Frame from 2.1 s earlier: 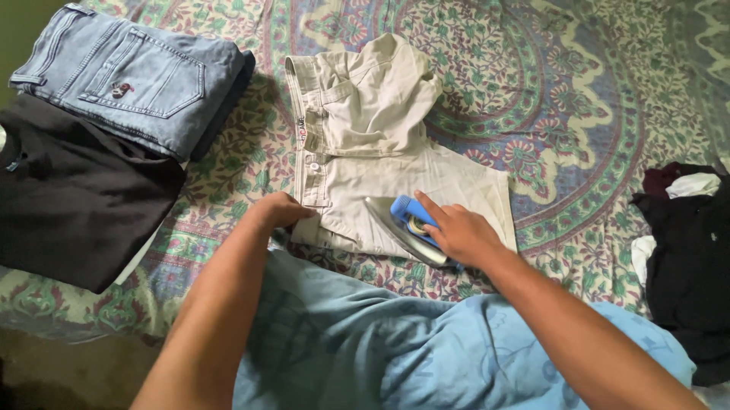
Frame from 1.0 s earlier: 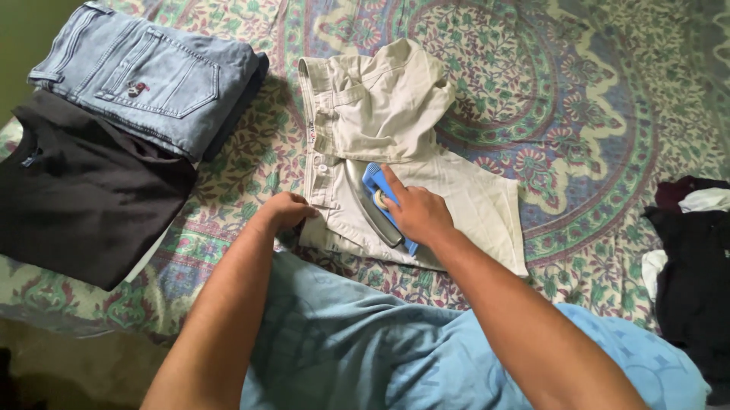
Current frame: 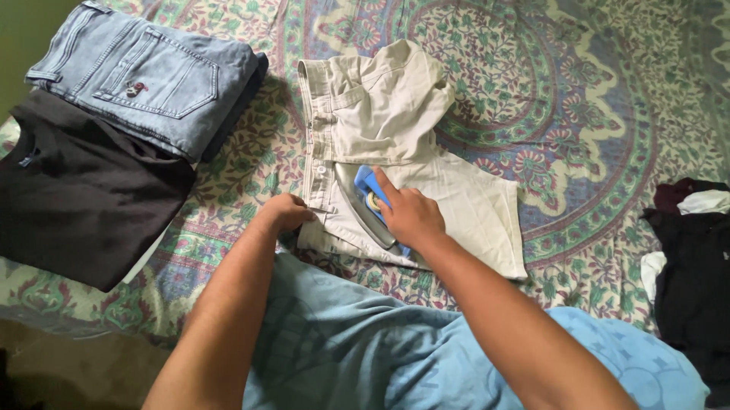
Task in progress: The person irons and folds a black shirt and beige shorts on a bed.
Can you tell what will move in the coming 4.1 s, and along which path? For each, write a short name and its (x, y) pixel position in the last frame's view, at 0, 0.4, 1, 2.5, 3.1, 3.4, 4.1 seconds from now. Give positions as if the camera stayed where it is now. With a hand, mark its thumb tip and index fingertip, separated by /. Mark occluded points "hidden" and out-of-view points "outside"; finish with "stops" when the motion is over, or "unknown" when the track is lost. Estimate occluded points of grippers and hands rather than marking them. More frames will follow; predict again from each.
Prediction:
blue clothes iron: (373, 208) (399, 221) (409, 222) (431, 216) (439, 216) (441, 206) (400, 250)
left hand: (314, 218)/(306, 214) (313, 217)/(305, 214) (312, 217)/(304, 216) (307, 217)/(300, 215) (306, 218)/(301, 214) (306, 218)/(300, 214) (298, 235)/(295, 231)
right hand: (379, 208)/(374, 169) (410, 221)/(402, 181) (419, 222)/(415, 180) (438, 216)/(449, 178) (446, 214)/(461, 178) (450, 206)/(464, 170) (413, 256)/(395, 217)

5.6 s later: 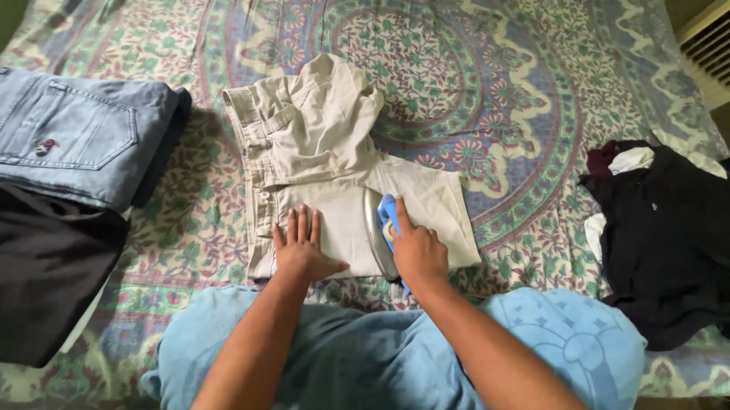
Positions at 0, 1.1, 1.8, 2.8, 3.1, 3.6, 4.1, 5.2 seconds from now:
blue clothes iron: (386, 233) (418, 207) (451, 202) (432, 252) (386, 253) (424, 256) (421, 248) (421, 221)
left hand: (347, 268)/(314, 210) (349, 273)/(312, 215) (350, 273)/(312, 215) (293, 261)/(271, 220) (268, 259)/(241, 261) (267, 266)/(240, 261) (268, 263)/(243, 254) (269, 264)/(238, 250)
right hand: (390, 234)/(398, 195) (427, 202)/(438, 168) (460, 196)/(474, 162) (459, 248)/(439, 229) (405, 253)/(395, 235) (429, 260)/(437, 244) (423, 244)/(438, 234) (419, 201)/(439, 204)

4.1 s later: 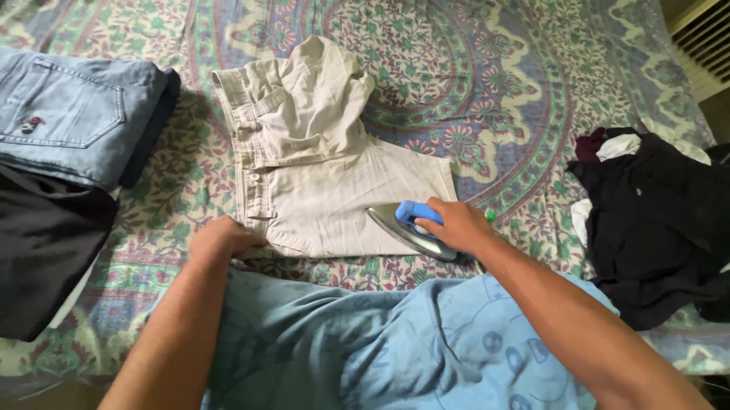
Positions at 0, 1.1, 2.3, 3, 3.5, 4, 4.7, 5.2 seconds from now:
blue clothes iron: (415, 229) (416, 204) (423, 193) (448, 184) (516, 219) (554, 197) (586, 247) (589, 247)
beige shorts: (324, 159) (324, 159) (324, 159) (324, 159) (348, 163) (347, 164) (339, 159) (347, 159)
left hand: (263, 245)/(238, 235) (264, 245)/(233, 231) (320, 243)/(288, 186) (320, 240)/(290, 183) (281, 248)/(271, 216) (285, 238)/(272, 213) stops
right hand: (417, 225)/(432, 215) (414, 184)/(433, 187) (428, 173)/(445, 176) (454, 163)/(470, 166) (522, 203)/(528, 203) (554, 219)/(564, 214) (576, 268)/(578, 263) (577, 269)/(583, 260)

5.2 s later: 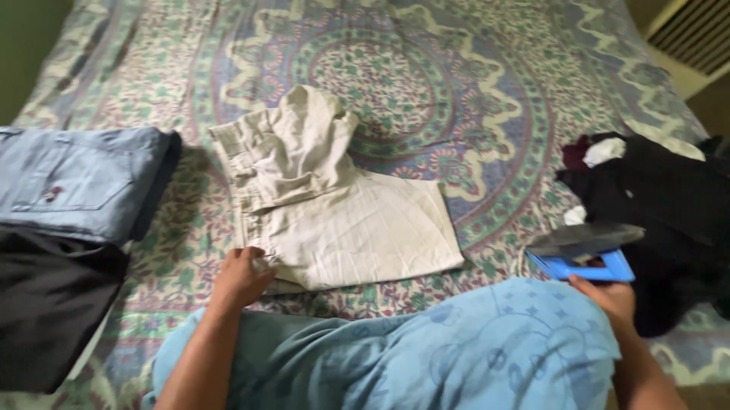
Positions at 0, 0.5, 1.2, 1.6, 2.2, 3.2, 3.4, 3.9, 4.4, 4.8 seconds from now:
beige shorts: (326, 196) (326, 209) (370, 238) (366, 241) (366, 248) (357, 288) (354, 282) (346, 313) outside (336, 185)
left hand: (273, 272)/(260, 253) (255, 233)/(230, 234) (343, 308)/(345, 288) (303, 273)/(295, 262) (312, 290)/(305, 280) (261, 274)/(259, 264) (210, 237)/(207, 235) (98, 310)/(106, 277) outside (229, 274)/(219, 270)
right hand: (573, 277)/(578, 267) (638, 285)/(638, 273) (405, 269)/(411, 275) (355, 313)/(349, 326) (345, 295)/(335, 308) (466, 347)/(441, 329) (510, 324)/(501, 299) (541, 240)/(529, 232) unknown

